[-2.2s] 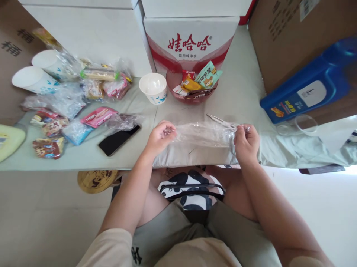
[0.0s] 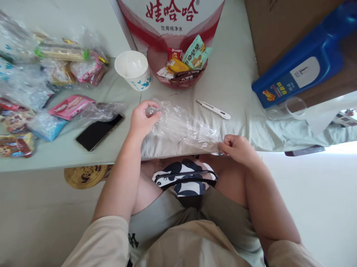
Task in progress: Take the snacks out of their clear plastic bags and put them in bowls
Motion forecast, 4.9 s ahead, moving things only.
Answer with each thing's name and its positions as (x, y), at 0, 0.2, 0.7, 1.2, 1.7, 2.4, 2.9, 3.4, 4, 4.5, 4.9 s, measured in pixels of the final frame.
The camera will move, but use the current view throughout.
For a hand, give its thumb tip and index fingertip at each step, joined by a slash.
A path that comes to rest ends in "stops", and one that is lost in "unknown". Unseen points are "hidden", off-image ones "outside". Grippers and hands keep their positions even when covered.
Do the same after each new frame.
clear plastic bag: (186, 128) (187, 133) (182, 137) (192, 122) (190, 129) (184, 122) (176, 137) (173, 124) (124, 64) hidden hidden
clear plastic bag: (100, 112) (100, 112) (100, 112) (100, 112) (100, 112) (100, 112) (100, 112) (100, 112) (100, 112) (100, 112) (110, 113)
dark brown snack packet: (102, 112) (102, 112) (102, 112) (102, 112) (102, 112) (102, 112) (102, 112) (102, 112) (102, 112) (102, 112) (111, 113)
left hand: (161, 114)/(159, 109) (163, 117)/(161, 112) (162, 107)/(158, 97) (186, 120)/(187, 117) (179, 113)/(179, 126) (174, 126)/(177, 122) (166, 125)/(166, 126) (168, 125)/(170, 116) (158, 117)/(161, 121) (166, 132)/(171, 132) (171, 129)/(173, 124)
right hand: (220, 143)/(230, 149) (221, 133)/(227, 132) (190, 135)/(192, 137) (198, 123)/(198, 121) (212, 114)/(206, 132) (184, 127)/(187, 125) (188, 129)/(189, 129) (165, 121)/(173, 121) (132, 66)/(131, 67) (84, 117)/(75, 102) (118, 117)/(107, 115)

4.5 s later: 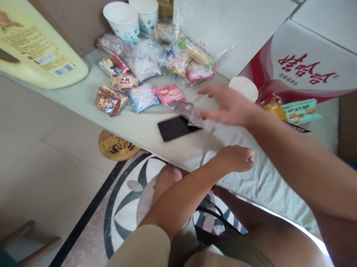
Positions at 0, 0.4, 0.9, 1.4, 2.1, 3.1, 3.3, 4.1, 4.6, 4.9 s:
clear plastic bag: (191, 113) (218, 120) (266, 146) (264, 149) (285, 149) (278, 161) (276, 151) (276, 145) (277, 149) (268, 155)
dark brown snack packet: (189, 113) (212, 119) (265, 146) (262, 147) (271, 149) (274, 161) (273, 151) (274, 145) (277, 151) (266, 157)
white utility knife: (283, 163) (283, 163) (283, 163) (283, 163) (283, 163) (283, 163) (283, 163) (260, 155) (295, 160) (293, 160)
left hand: (249, 164)/(249, 165) (251, 162)/(254, 157) (286, 146)/(276, 147) (276, 140)/(281, 147) (292, 158)/(279, 153) (285, 161)/(281, 154) (289, 147)/(283, 149) (287, 154)/(277, 134) (286, 153)/(276, 132) (275, 148)/(270, 142)
right hand: (198, 113)/(196, 96) (228, 130)/(220, 123) (272, 181)/(280, 165) (276, 175)/(311, 165) (300, 175)/(293, 174) (293, 168)/(284, 164) (280, 170)/(272, 161) (275, 168)/(275, 162) (294, 171)/(301, 159) (278, 171)/(284, 158)

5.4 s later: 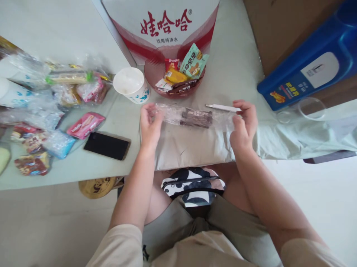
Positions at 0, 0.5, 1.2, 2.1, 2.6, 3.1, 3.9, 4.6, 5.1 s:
clear plastic bag: (192, 117) (187, 124) (178, 136) (161, 147) (157, 150) (160, 143) (187, 140) (187, 139) (190, 151)
dark brown snack packet: (196, 118) (195, 124) (192, 120) (177, 67) (181, 76) (184, 83) stops
right hand: (232, 118)/(229, 106) (198, 153)/(192, 152) (194, 131)/(189, 113) (181, 81)/(175, 62) unknown

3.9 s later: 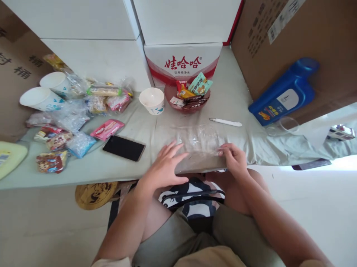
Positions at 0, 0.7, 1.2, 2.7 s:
clear plastic bag: (198, 142) (196, 142) (199, 153) (191, 142)
left hand: (184, 168)/(186, 153) (169, 131)/(169, 132) (180, 140)/(182, 129) (180, 128)/(178, 135)
right hand: (224, 147)/(219, 150) (223, 146)/(224, 134) (217, 165)/(219, 145) (206, 128)/(203, 122)

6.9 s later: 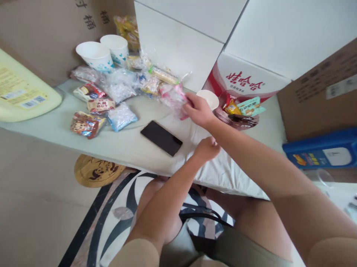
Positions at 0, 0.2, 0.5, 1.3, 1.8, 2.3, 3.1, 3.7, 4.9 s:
pink wafer packet: (174, 99) (243, 117) (235, 151) (232, 141) (228, 144) (229, 150) (229, 150) (220, 155) (223, 107)
clear plastic bag: (174, 99) (245, 117) (241, 152) (241, 141) (238, 144) (238, 152) (236, 148) (236, 146) (220, 147)
white utility knife: hidden hidden (276, 152) (260, 147) (268, 153) (273, 158) stops
left hand: (221, 146)/(220, 147) (218, 139)/(218, 141) (242, 152)/(232, 139) (248, 147)/(235, 133) (237, 139)/(229, 130) (227, 145)/(227, 144) (218, 134)/(217, 137) (225, 129)/(226, 134) (218, 132)/(218, 135)
right hand: (187, 106)/(181, 104) (246, 123)/(241, 122) (250, 155)/(245, 148) (252, 153)/(247, 147) (254, 157)/(254, 145) (260, 162)/(257, 160) (250, 166)/(242, 168) (235, 164)/(230, 152) (231, 157)/(226, 146)

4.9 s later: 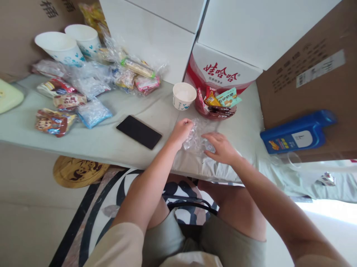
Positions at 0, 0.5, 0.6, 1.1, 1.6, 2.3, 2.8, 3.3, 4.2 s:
clear plastic bag: (197, 139) (206, 143) (204, 141) (212, 139) (212, 148) (216, 164) (210, 151) (217, 146) (216, 148)
left hand: (193, 124)/(193, 126) (198, 135)/(195, 125) (203, 148)/(200, 140) (198, 131)/(192, 130) (193, 135)/(187, 134) (204, 147)/(203, 136) (205, 123)/(203, 119) (213, 138)/(211, 134) (210, 146)/(211, 132)
right hand: (207, 147)/(203, 137) (217, 163)/(215, 162) (215, 162)/(214, 156) (225, 158)/(223, 155) (236, 149)/(234, 146) (228, 172)/(227, 151) (214, 149)/(211, 153) (227, 146)/(223, 143) (232, 142)/(237, 131)

